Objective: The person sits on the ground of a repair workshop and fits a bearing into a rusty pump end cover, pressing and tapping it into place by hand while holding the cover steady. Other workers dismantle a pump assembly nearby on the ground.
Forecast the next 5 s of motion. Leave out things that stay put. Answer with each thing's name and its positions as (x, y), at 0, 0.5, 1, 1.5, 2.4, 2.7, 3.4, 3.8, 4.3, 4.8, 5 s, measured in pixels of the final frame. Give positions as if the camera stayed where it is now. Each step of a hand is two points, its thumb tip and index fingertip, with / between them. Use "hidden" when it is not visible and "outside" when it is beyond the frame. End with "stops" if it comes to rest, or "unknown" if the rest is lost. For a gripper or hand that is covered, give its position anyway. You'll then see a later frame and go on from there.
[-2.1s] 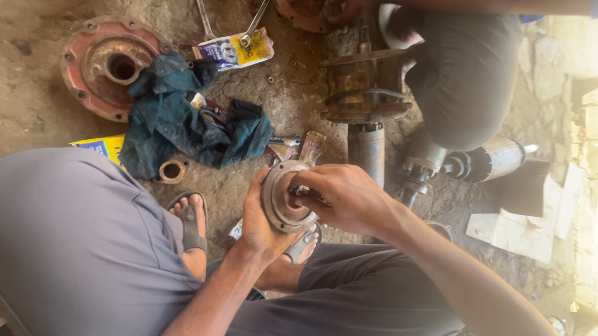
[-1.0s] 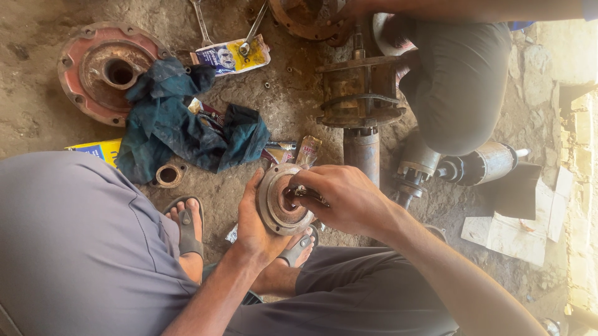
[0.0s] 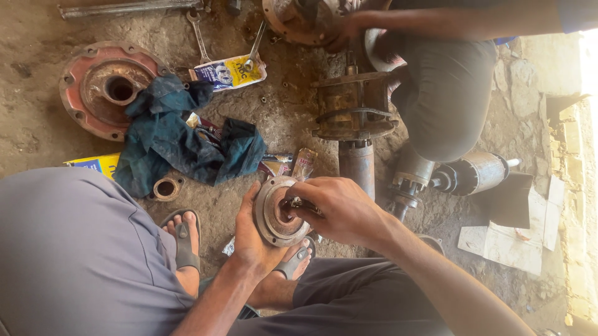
small round rusty pump end cover: (282, 211) (281, 211) (280, 211) (280, 211) (279, 209) (276, 209) (269, 199) (254, 196) (264, 199) (269, 191) (276, 189)
bunch of small dark metal bolts: (302, 204) (302, 204) (301, 204) (301, 203) (300, 203) (297, 203) (308, 187) (319, 168) (326, 143) (326, 153) (326, 154)
left hand: (252, 186)/(290, 183) (253, 187)/(291, 184) (250, 187)/(288, 183) (250, 186)/(287, 182) (247, 185)/(285, 180) (245, 184)/(282, 179) (236, 177)/(275, 170) (219, 179)/(256, 171) (227, 178)/(268, 170) (238, 173)/(275, 164) (246, 172)/(281, 161)
right hand: (295, 214)/(289, 198) (296, 215)/(289, 198) (295, 214)/(287, 197) (293, 214)/(290, 199) (292, 213)/(288, 196) (291, 212)/(286, 196) (299, 193)/(293, 175) (313, 177)/(313, 159) (314, 153)/(320, 129) (323, 163)/(320, 145) (322, 164)/(321, 148)

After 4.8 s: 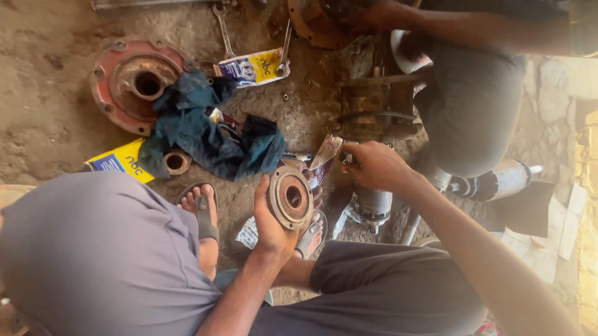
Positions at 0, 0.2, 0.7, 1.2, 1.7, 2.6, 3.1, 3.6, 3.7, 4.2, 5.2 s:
small round rusty pump end cover: (292, 197) (298, 194) (310, 201) stops
bunch of small dark metal bolts: (349, 160) (348, 161) (357, 166) (360, 160) stops
left hand: (262, 178)/(299, 170) (269, 176)/(304, 167) (285, 181)/(318, 174) (288, 179)/(320, 170) stops
right hand: (345, 170)/(342, 151) (343, 170)/(342, 154) (349, 174)/(349, 159) (351, 170)/(353, 155) (353, 168)/(355, 155) (353, 167)/(357, 151) (354, 167)/(358, 153) stops

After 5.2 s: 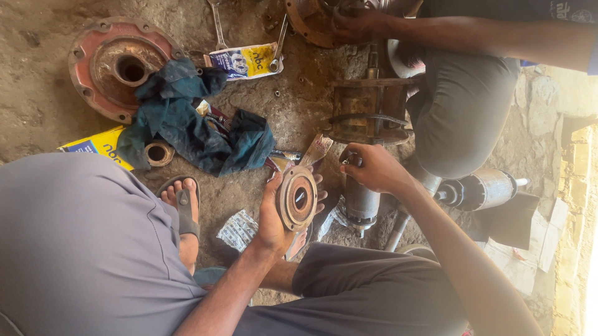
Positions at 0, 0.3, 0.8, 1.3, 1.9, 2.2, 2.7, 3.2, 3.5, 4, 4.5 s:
small round rusty pump end cover: (298, 198) (300, 198) (299, 198) (298, 199) (297, 199) (296, 199) (296, 199) (297, 198) (288, 193) (273, 187) (265, 187)
bunch of small dark metal bolts: (352, 159) (352, 160) (351, 160) (352, 161) (351, 161) (351, 161) (350, 162) (351, 137) (361, 94) outside outside
left hand: (275, 175)/(311, 170) (277, 175)/(313, 169) (277, 175)/(313, 170) (276, 177)/(311, 171) (274, 177)/(307, 170) (274, 176)/(308, 170) (273, 176)/(308, 171) (274, 173)/(309, 170) (263, 170)/(300, 167) (245, 165)/(283, 160) (235, 167)/(272, 160)
right hand: (343, 169)/(346, 157) (343, 170)/(348, 153) (343, 171)/(344, 160) (343, 171)/(344, 161) (342, 171)/(344, 162) (341, 171)/(344, 162) (341, 172)/(344, 163) (343, 139)/(343, 131) (373, 78)/(370, 73) outside outside

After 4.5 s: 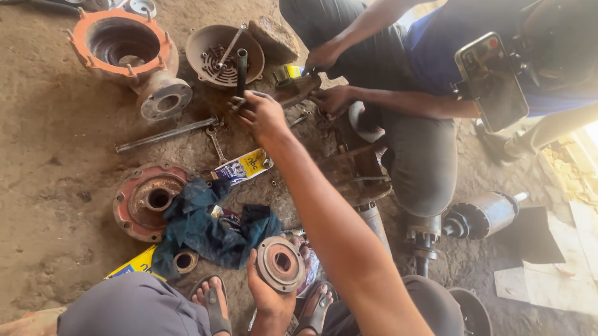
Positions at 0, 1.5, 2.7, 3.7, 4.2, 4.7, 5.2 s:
small round rusty pump end cover: (280, 263) (286, 260) (285, 260) (291, 257) (300, 250) (306, 252) (309, 246)
bunch of small dark metal bolts: (239, 106) (345, 199) (344, 201) (346, 200) (305, 230) (297, 229) (299, 227)
left hand: (252, 252)/(282, 238) (258, 248)/(289, 236) (257, 249)/(286, 236) (264, 245)/(290, 235) (271, 241)/(300, 225) (278, 240)/(306, 224) (280, 234)/(308, 221)
right hand: (243, 76)/(239, 75) (338, 209)/(337, 188) (338, 211)/(336, 189) (337, 211)/(337, 197) (307, 239)/(300, 225) (296, 241)/(291, 229) (301, 241)/(291, 227)

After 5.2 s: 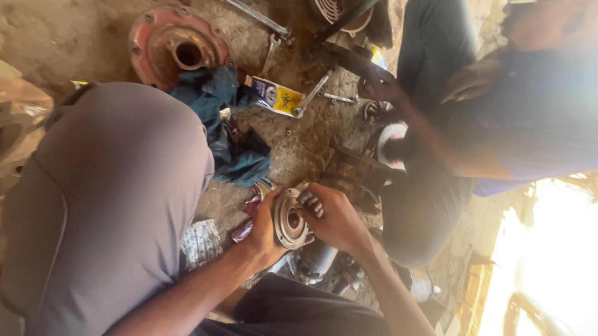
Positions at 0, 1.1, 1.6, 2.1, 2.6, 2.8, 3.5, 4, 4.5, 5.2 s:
small round rusty pump end cover: (292, 218) (284, 219) (280, 217) (277, 219) (261, 218) (257, 218) (259, 217) stops
bunch of small dark metal bolts: (306, 200) (305, 208) (297, 203) (290, 208) (274, 200) (271, 200) (274, 199) stops
left hand: (276, 190)/(306, 197) (271, 191)/(291, 202) (263, 189)/(298, 194) (262, 190)/(293, 195) (248, 188)/(275, 194) stops
right hand: (300, 212)/(299, 194) (295, 215)/(298, 201) (286, 209)/(288, 192) (284, 215)/(282, 197) (271, 214)/(271, 197) (268, 212)/(270, 197) (270, 212)/(271, 196) (273, 212)/(273, 197) (275, 211)/(274, 195) (276, 211)/(275, 192)

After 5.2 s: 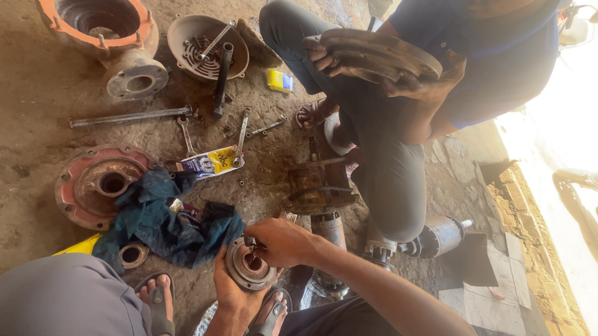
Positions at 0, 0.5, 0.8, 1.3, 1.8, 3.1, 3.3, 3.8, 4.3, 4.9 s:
small round rusty pump end cover: (251, 263) (252, 261) (250, 259) (252, 256) (250, 253) (253, 250) stops
bunch of small dark metal bolts: (253, 243) hidden hidden hidden (302, 165) (307, 206) (309, 205) (309, 206) (306, 212) (262, 224)
left hand: (223, 251)/(251, 239) (221, 246)/(249, 235) (222, 241)/(256, 233) (224, 241)/(258, 233) (223, 240)/(251, 231) (225, 236)/(255, 229) stops
right hand: (256, 254)/(247, 238) (364, 141)/(363, 133) (408, 78)/(411, 75) (228, 102)/(231, 100) (300, 170)/(302, 160) (302, 214)/(300, 193) (303, 213)/(301, 200) (305, 214)/(302, 198) (308, 219)/(301, 201) (257, 235)/(254, 221)

